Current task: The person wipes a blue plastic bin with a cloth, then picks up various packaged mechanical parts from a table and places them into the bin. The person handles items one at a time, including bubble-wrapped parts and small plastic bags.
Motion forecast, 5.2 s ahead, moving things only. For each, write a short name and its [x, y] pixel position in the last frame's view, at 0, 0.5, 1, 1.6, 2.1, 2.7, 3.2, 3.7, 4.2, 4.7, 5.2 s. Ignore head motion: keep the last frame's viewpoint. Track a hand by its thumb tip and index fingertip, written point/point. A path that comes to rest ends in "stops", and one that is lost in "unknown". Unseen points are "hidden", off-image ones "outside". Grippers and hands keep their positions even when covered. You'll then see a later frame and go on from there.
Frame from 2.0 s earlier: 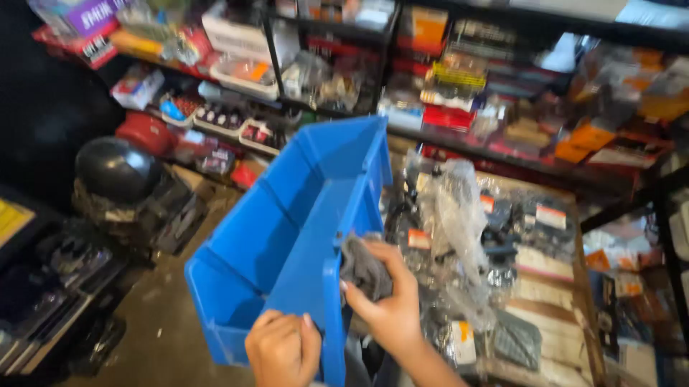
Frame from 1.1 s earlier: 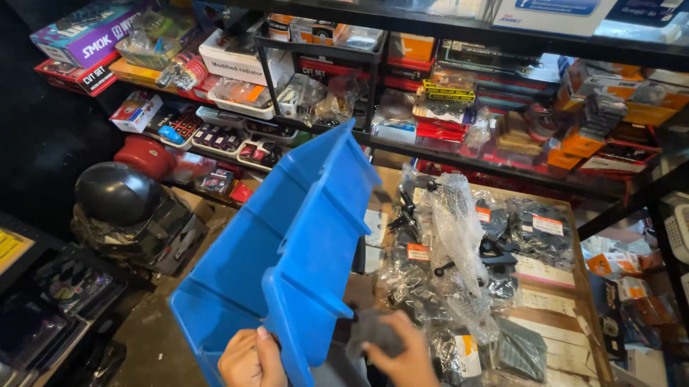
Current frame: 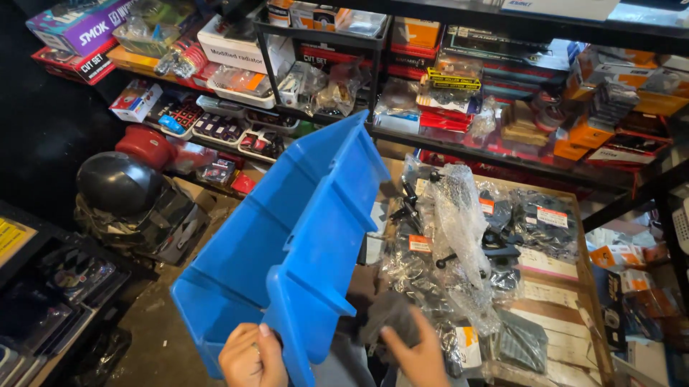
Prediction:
blue plastic bin: [289, 245] [307, 261] [317, 247] [313, 242] [303, 238] [309, 298] [303, 295] [306, 281] [285, 267] [303, 266] [312, 266]
gray cloth: [388, 317] [376, 288] [392, 281] [362, 258] [392, 331] [389, 241] [323, 228] [323, 214] [370, 231] [355, 212] [367, 172]
left hand: [266, 326]/[277, 364] [316, 349]/[312, 383] [325, 353]/[322, 369] [308, 341]/[308, 338] [322, 321]/[311, 305] outside [218, 371]/[218, 354] [232, 348]/[231, 337] [223, 374]/[221, 368] [245, 369]/[238, 349] [266, 362]/[259, 346]
right hand: [385, 335]/[394, 306] [365, 296]/[373, 261] [386, 286]/[397, 268] [340, 286]/[379, 263] [414, 328]/[400, 333] [391, 297]/[387, 304] [317, 281]/[308, 237] [332, 262]/[315, 215] [382, 241]/[388, 235] [362, 275]/[367, 282] [404, 209]/[413, 175]

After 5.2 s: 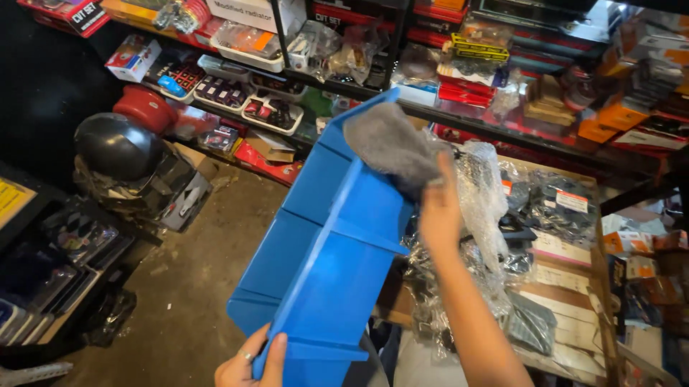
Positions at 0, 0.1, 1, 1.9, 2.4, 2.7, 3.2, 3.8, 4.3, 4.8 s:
blue plastic bin: [328, 247] [330, 243] [337, 242] [326, 244] [335, 246] [332, 244] [319, 225] [345, 235] [339, 231] [340, 237]
gray cloth: [393, 148] [432, 168] [463, 197] [363, 305] [367, 300] [366, 303] [415, 302] [478, 280] [355, 251] [331, 205]
left hand: [280, 343]/[272, 326] [276, 343]/[272, 329] [297, 353]/[287, 336] [347, 384]/[336, 366] [271, 343]/[270, 356] [244, 324]/[233, 314] [228, 344]/[227, 317] [335, 361]/[344, 352] [352, 355]/[361, 325] [357, 352]/[368, 328]
right hand: [430, 192]/[444, 155] [483, 182]/[505, 148] [474, 188]/[472, 172] [325, 377]/[318, 361] [362, 318]/[354, 291] [362, 314]/[352, 292] [441, 300]/[428, 282] [444, 284]/[421, 241] [355, 252]/[372, 220] [317, 196]/[310, 177]

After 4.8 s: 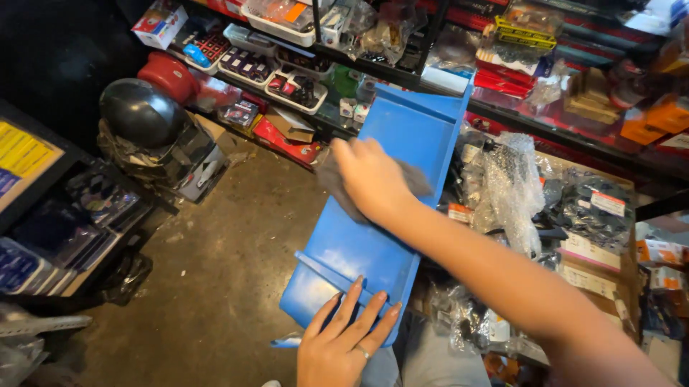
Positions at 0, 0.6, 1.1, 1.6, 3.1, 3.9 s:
gray cloth: [361, 183] [389, 177] [382, 182] [341, 175] [384, 94] [387, 83]
left hand: [382, 329]/[396, 306] [374, 331]/[388, 311] [368, 325]/[381, 315] [370, 324]/[387, 315] [385, 335]/[397, 309] [390, 335]/[402, 310]
right hand: [346, 172]/[341, 152] [387, 214]/[400, 175] [398, 204]/[394, 172] [337, 161]/[335, 158] [392, 141]/[384, 118] [395, 113]/[374, 97]

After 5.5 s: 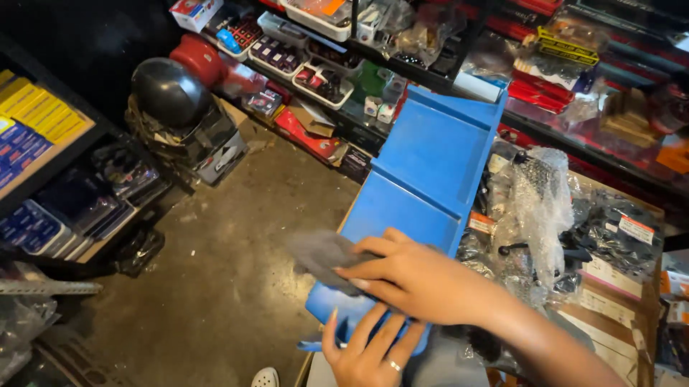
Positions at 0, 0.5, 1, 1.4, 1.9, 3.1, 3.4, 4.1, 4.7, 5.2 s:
blue plastic bin: [409, 210] [403, 212] [398, 214] [413, 210] [407, 213] [222, 191] [289, 214] [232, 174] [255, 280] [265, 228]
gray cloth: [332, 260] [315, 291] [288, 222] [563, 226] [574, 346] [480, 320] [471, 330] [477, 334] [436, 310] [416, 273]
short black rubber hose: hidden hidden hidden hidden hidden [433, 205] [433, 205] [433, 205] [430, 204] [414, 211]
right hand: [363, 286]/[346, 279] [345, 329]/[322, 309] [302, 216]/[294, 201] [600, 249]/[614, 222] [623, 370]/[620, 350] [503, 315]/[502, 293] [485, 315]/[481, 293] [507, 328]/[502, 308] [417, 255]/[421, 236] [416, 231]/[410, 239]

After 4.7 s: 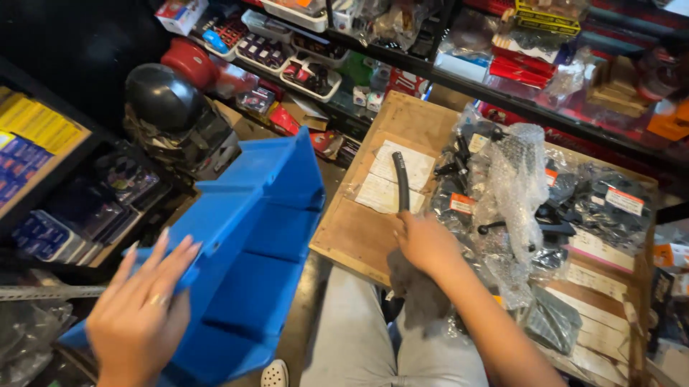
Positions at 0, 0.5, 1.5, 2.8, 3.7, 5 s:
blue plastic bin: [221, 263] [243, 215] [384, 184] [375, 171] [383, 173] [401, 159]
gray cloth: [420, 288] [401, 253] [542, 300] [522, 297] stops
short black rubber hose: [403, 182] [389, 191] [620, 213] [596, 247] [599, 250] [621, 241]
left hand: [175, 279]/[191, 248] [127, 323]/[115, 292] [305, 235]/[292, 218] [296, 220]/[293, 189] [305, 225]/[307, 186] unknown
right hand: [399, 235]/[404, 216] [398, 211]/[395, 220] [605, 273]/[601, 255] [562, 270]/[595, 272] [569, 272]/[591, 270] [569, 271]/[595, 265]

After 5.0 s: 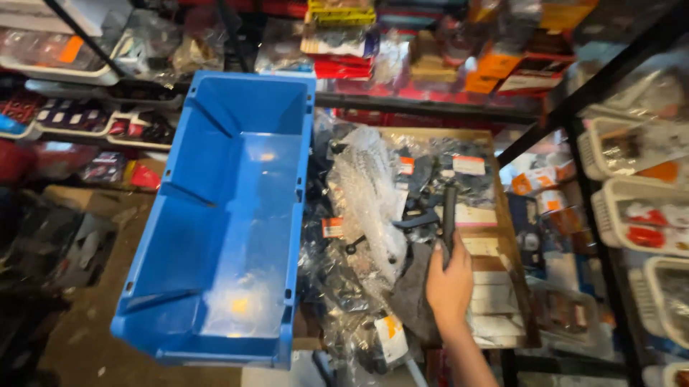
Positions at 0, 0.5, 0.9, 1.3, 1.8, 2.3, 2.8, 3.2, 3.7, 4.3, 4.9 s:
bubble-wrapped part: [368, 181] [368, 181] [368, 181] [368, 181] [361, 176] [379, 166] [409, 186] [418, 182] [420, 159] [225, 175] [250, 160]
right hand: [437, 249]/[455, 232] [435, 251]/[454, 237] [435, 250]/[454, 235] [435, 251]/[438, 235] stops

